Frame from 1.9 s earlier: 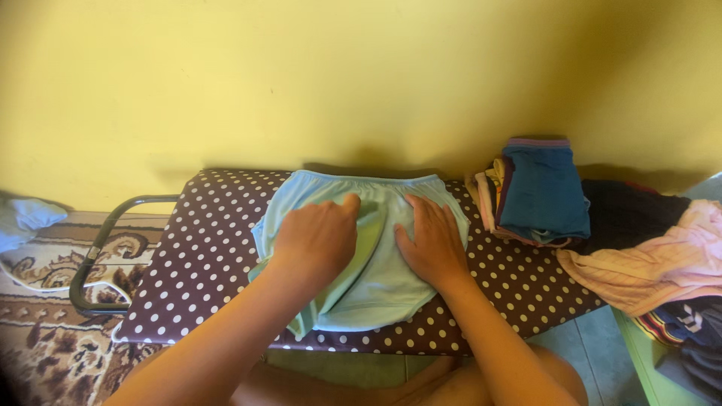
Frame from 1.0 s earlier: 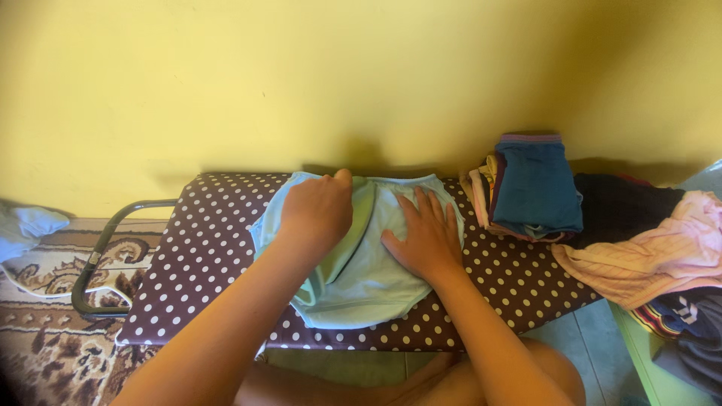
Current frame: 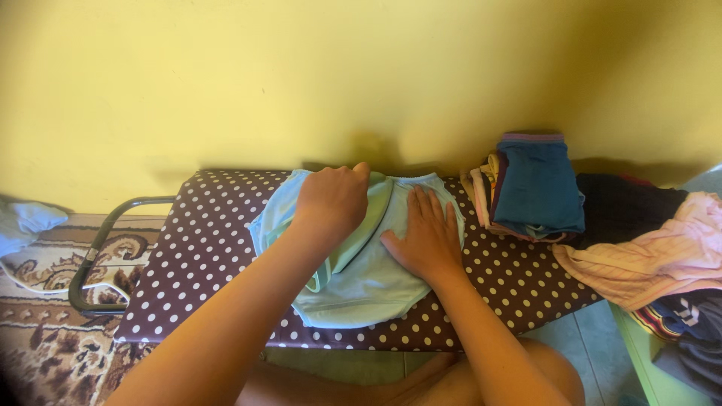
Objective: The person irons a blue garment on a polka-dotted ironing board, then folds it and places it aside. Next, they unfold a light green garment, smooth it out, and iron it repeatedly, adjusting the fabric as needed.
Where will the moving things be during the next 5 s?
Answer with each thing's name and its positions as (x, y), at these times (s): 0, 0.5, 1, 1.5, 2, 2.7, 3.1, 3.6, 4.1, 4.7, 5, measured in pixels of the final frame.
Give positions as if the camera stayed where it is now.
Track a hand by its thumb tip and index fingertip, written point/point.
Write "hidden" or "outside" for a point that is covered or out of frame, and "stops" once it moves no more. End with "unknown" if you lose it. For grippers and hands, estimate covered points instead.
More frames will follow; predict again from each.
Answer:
green clothes iron: (347, 230) (345, 238) (252, 260) (273, 240) (283, 263) (234, 292) (238, 288) (275, 250) (277, 259) (281, 291) (283, 259)
light blue-green underwear: (370, 257) (370, 257) (370, 257) (370, 257) (370, 257) (370, 257) (343, 248) (350, 254) (356, 249) stops
left hand: (352, 190)/(352, 186) (354, 202)/(344, 193) (257, 215)/(239, 208) (264, 199)/(263, 194) (278, 218)/(277, 216) (232, 240)/(214, 231) (245, 236)/(230, 221) (269, 206)/(267, 198) (273, 221)/(270, 214) (271, 249)/(273, 243) (278, 217)/(277, 209)
right hand: (386, 234)/(417, 189) (394, 230)/(417, 190) (389, 235)/(403, 195) (371, 253)/(376, 214) (368, 255)/(373, 217) (337, 279)/(339, 236) (309, 320)/(307, 306) (304, 339)/(300, 322) (305, 340)/(298, 325) (358, 264)/(371, 222) (359, 266)/(381, 218)

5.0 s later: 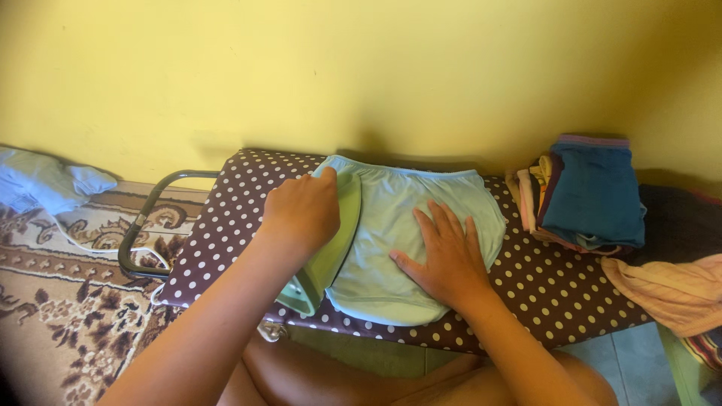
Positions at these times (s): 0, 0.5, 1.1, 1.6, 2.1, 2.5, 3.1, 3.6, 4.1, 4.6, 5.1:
green clothes iron: (323, 241) (327, 225) (335, 247) (341, 261) (360, 250) (370, 229) (263, 243) (305, 233) (265, 258) (361, 258) (348, 236)
left hand: (321, 199)/(320, 191) (325, 182)/(324, 174) (342, 205)/(339, 198) (358, 232)/(357, 216) (367, 209)/(372, 201) (374, 188)/(374, 185) (278, 203)/(264, 186) (303, 191)/(303, 183) (279, 206)/(272, 175) (363, 209)/(365, 188) (350, 190)/(351, 178)
right hand: (395, 256)/(421, 210) (390, 260)/(423, 206) (391, 262)/(428, 209) (399, 261)/(432, 208) (405, 257)/(435, 207) (412, 251)/(435, 204) (411, 248)/(434, 206) (409, 249)/(434, 208) (406, 250)/(416, 219) (421, 241)/(434, 211) (412, 264)/(435, 216)

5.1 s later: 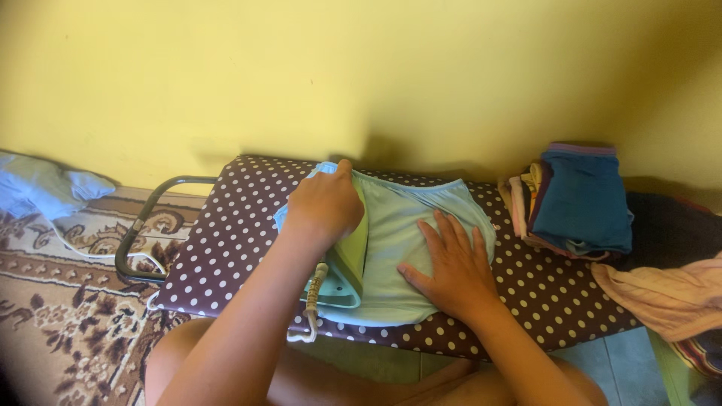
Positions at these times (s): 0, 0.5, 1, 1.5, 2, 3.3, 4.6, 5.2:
green clothes iron: (338, 241) (346, 236) (305, 255) (302, 284) (303, 273) (328, 268) (354, 236) (352, 236)
left hand: (339, 196)/(341, 184) (351, 194)/(351, 177) (313, 209)/(325, 174) (312, 230)/(323, 199) (302, 222)/(307, 202) (333, 219)/(335, 201) (371, 202)/(383, 173) (357, 199)/(369, 175)

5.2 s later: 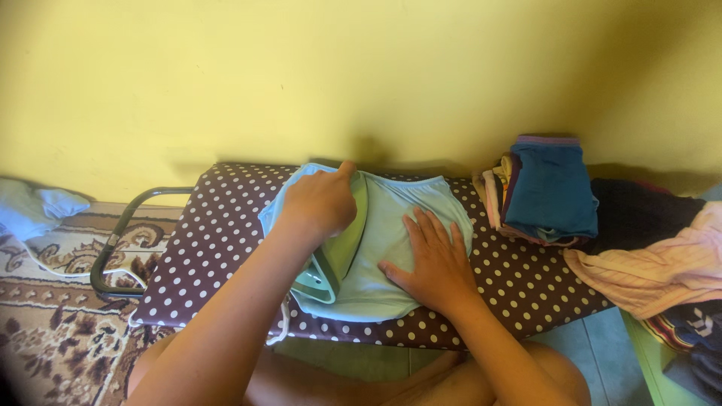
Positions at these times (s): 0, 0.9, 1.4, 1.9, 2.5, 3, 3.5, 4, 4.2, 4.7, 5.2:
green clothes iron: (332, 237) (310, 269) (308, 275) (288, 277) (286, 258) (317, 266) (330, 250) (339, 248) (346, 253) (338, 256) (332, 254)
light blue-green underwear: (372, 246) (372, 246) (372, 246) (372, 246) (372, 246) (372, 246) (372, 246) (381, 258) (397, 211) (391, 207) (390, 206)
left hand: (333, 199)/(345, 176) (314, 223)/(317, 206) (313, 225)/(313, 206) (289, 228)/(292, 207) (285, 215)/(285, 191) (319, 218)/(318, 188) (321, 174)/(305, 167) (286, 197)/(282, 199) (283, 191)/(280, 196) (282, 196)/(274, 191) (277, 195)/(275, 189)
right hand: (383, 266)/(410, 217) (381, 266)/(408, 216) (382, 267)/(409, 217) (382, 267)/(411, 218) (384, 268)/(410, 218) (386, 269)/(412, 220) (392, 253)/(410, 216) (319, 220)/(358, 170) (330, 237)/(350, 181) (323, 249)/(318, 191) (320, 239)/(308, 188)

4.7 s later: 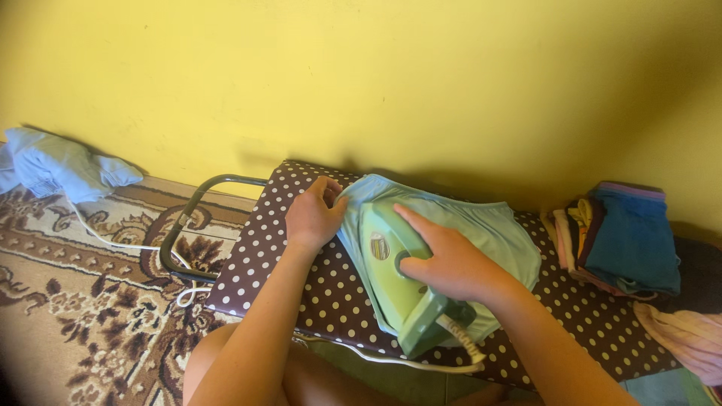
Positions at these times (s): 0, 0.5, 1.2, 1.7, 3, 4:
left hand: (345, 201)/(336, 194) (337, 198)/(335, 192) (334, 203)/(334, 193) (332, 208)/(331, 201) (341, 188)/(334, 194) (336, 203)/(334, 193)
right hand: (405, 266)/(397, 205) (398, 254)/(386, 200) (399, 251)/(385, 198) (394, 253)/(379, 200) (401, 267)/(386, 209) (411, 247)/(404, 198)

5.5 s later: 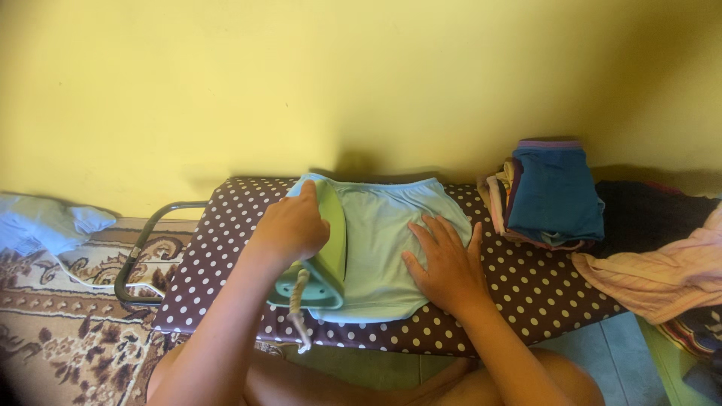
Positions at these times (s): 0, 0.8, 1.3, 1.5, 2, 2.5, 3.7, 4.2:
green clothes iron: (311, 246) (335, 263) (339, 262) (348, 248) (355, 256) (368, 246) (391, 248) (377, 254)
left hand: (320, 220)/(305, 192) (328, 243)/(353, 209) (334, 243)/(363, 215) (344, 223)/(370, 196) (352, 238)/(388, 213) (364, 224)/(394, 199) (387, 225)/(412, 204) (372, 234)/(401, 212)
right hand: (407, 256)/(416, 224) (408, 257)/(418, 224) (408, 257)/(430, 214) (407, 257)/(434, 212) (440, 231)/(447, 193) (435, 235)/(457, 186) (462, 224)/(480, 179) (466, 217)/(479, 184)

